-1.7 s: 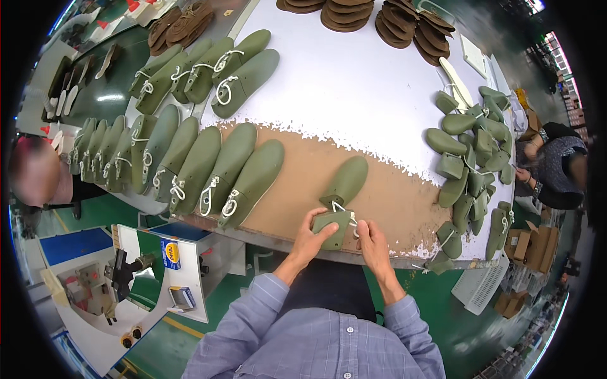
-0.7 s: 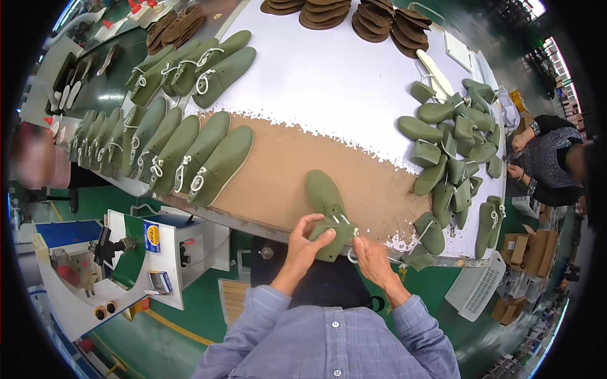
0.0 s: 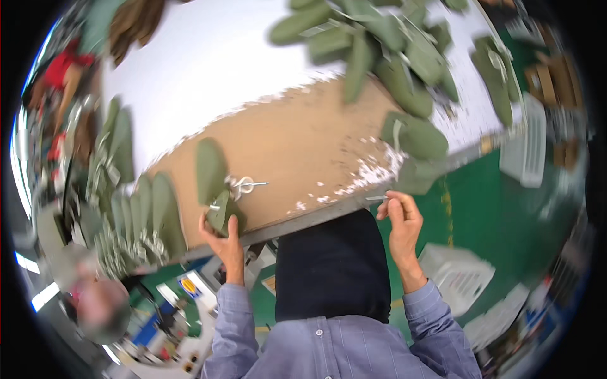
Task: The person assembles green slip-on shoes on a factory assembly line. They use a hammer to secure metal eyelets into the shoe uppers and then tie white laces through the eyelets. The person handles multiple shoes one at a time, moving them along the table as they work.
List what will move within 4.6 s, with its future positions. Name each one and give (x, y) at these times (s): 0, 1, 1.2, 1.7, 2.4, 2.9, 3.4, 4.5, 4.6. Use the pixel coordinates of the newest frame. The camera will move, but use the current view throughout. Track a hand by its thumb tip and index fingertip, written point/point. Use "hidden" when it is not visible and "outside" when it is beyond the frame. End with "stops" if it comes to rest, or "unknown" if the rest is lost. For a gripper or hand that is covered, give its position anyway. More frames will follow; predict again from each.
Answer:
green two-piece shoe last with white cord and pin: (217, 189) (220, 202) (214, 211) (232, 227) (238, 234) (241, 231) (251, 244) (216, 257) (218, 262)
wooden-handled cobbler's hammer: hidden hidden hidden (348, 254) (309, 230) (353, 239) (389, 299) (268, 182) (268, 182)
left hand: (226, 219)/(199, 214) (230, 220)/(207, 204) (233, 230)/(208, 217) (252, 238)/(234, 240) (245, 244)/(226, 245) (238, 240)/(222, 242) (239, 243)/(218, 244) (212, 274)/(176, 237) (213, 278)/(177, 239)
right hand: (391, 200)/(385, 194) (324, 188)/(324, 177) (322, 210)/(325, 203) (331, 293)/(342, 282) (308, 278)/(310, 270) (328, 290)/(349, 296) (328, 324)/(360, 321) (228, 255)/(229, 245) (229, 259)/(231, 249)

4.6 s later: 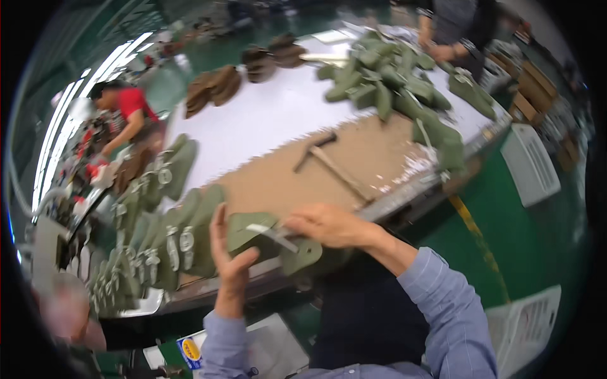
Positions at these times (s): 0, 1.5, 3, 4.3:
green two-piece shoe last with white cord and pin: (268, 240) (370, 307) hidden hidden
wooden-handled cobbler's hammer: (332, 166) (332, 166) (342, 223) (360, 208)
left hand: (256, 253)/(225, 206) (392, 324)/(393, 300) (333, 252)/(347, 257) (332, 249)/(348, 256)
right hand: (290, 223)/(289, 229) (440, 288)/(432, 291) (379, 238)/(363, 224) (384, 239)/(373, 220)

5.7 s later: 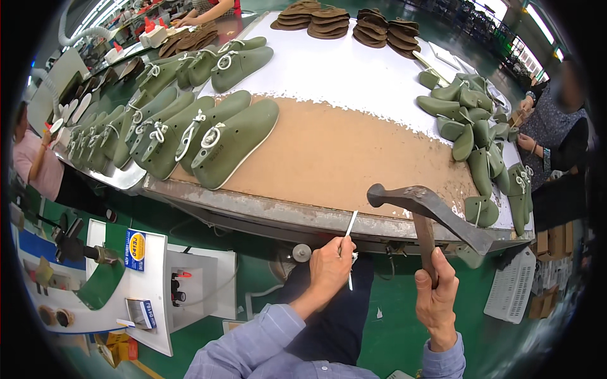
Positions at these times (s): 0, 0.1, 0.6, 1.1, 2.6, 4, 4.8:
green two-piece shoe last with white cord and pin: hidden hidden hidden (336, 287) (339, 289) (350, 216) (371, 187)
wooden-handled cobbler's hammer: (425, 229) (433, 232) (389, 228) (405, 233) (387, 227) (445, 194) (445, 194)
right hand: (413, 274)/(433, 250) (419, 278)/(437, 256) (395, 267)/(399, 245) (402, 273)/(410, 252) (392, 266)/(397, 242) (455, 246)/(443, 226) (489, 53)/(435, 41)

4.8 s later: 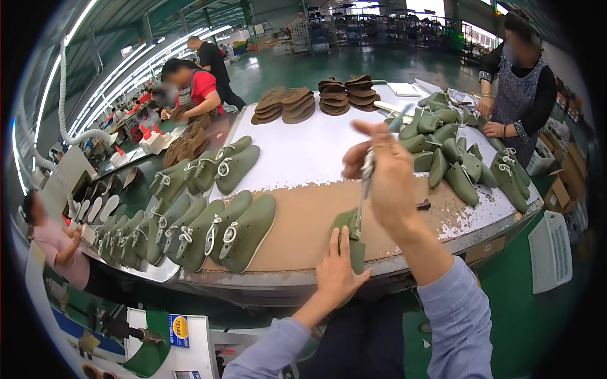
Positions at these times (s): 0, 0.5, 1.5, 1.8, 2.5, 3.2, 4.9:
green two-piece shoe last with white cord and pin: (348, 242) (385, 271) (348, 256) (347, 256) (343, 256) (347, 253) (341, 253)
left hand: (364, 270)/(340, 226) (383, 281)/(353, 237) (365, 267)/(361, 247) (362, 270)/(359, 251) (364, 269)/(359, 251) stops
right hand: (383, 120)/(353, 126) (418, 110)/(406, 110) (394, 234)/(396, 234) (389, 256)/(391, 254) (373, 258)/(377, 252) (413, 216)/(408, 223) (377, 251)/(380, 247)

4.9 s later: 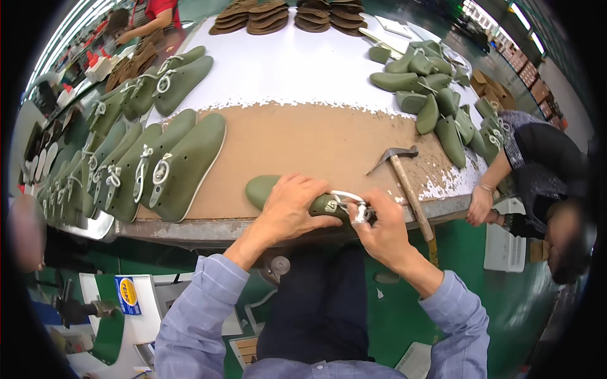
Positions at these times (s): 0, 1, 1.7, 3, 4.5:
green two-piece shoe last with white cord and pin: (305, 200) (307, 197) (309, 199) hidden (268, 157)
wooden-handled cobbler's hammer: (405, 185) (411, 220) (394, 201) hidden (334, 151)
green two-piece shoe last with white cord and pin: (385, 277) (385, 277) (385, 277) (385, 277) (454, 295)
left hand: (335, 218)/(328, 193) (332, 218)/(329, 193) (317, 210)/(320, 184) (399, 281)/(399, 266) (482, 300)/(490, 294)
right hand: (355, 203)/(359, 198) (413, 240)/(423, 210) (385, 222)/(387, 190) (357, 376)/(357, 375) (492, 296)/(486, 268)

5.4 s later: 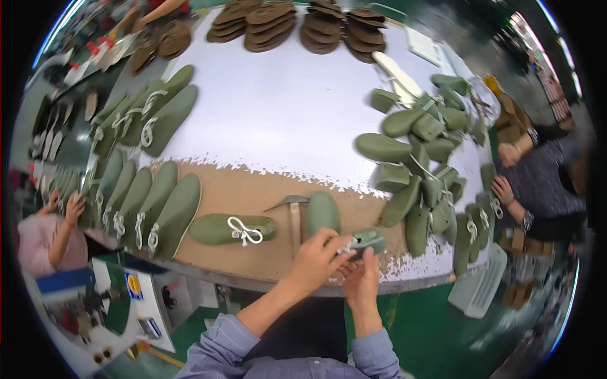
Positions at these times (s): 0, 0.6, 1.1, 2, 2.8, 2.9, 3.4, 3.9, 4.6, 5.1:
wooden-handled cobbler's hammer: (295, 220) (295, 220) (312, 211) (322, 281) (319, 268) (319, 271) (309, 261) (339, 276) (330, 281) (331, 282)
green two-piece shoe last with white cord and pin: (341, 230) (300, 315) (274, 321) (281, 293) (309, 282) (310, 294) (306, 290) (295, 289) (291, 287) (300, 291)
left hand: (349, 250)/(349, 235) outside (274, 324)/(277, 324) (297, 293)/(293, 296) (320, 312)/(317, 307) (323, 315)/(317, 307) (316, 306)/(313, 309) (305, 293)/(309, 295) stops
right hand: (368, 249)/(364, 242) (309, 271)/(309, 261) (311, 239)/(315, 210) (335, 296)/(330, 293) (318, 294)/(324, 298) (319, 305)/(326, 307) (305, 284)/(313, 288) (350, 296)/(341, 285) (343, 295)/(339, 292) (342, 299)/(330, 289)

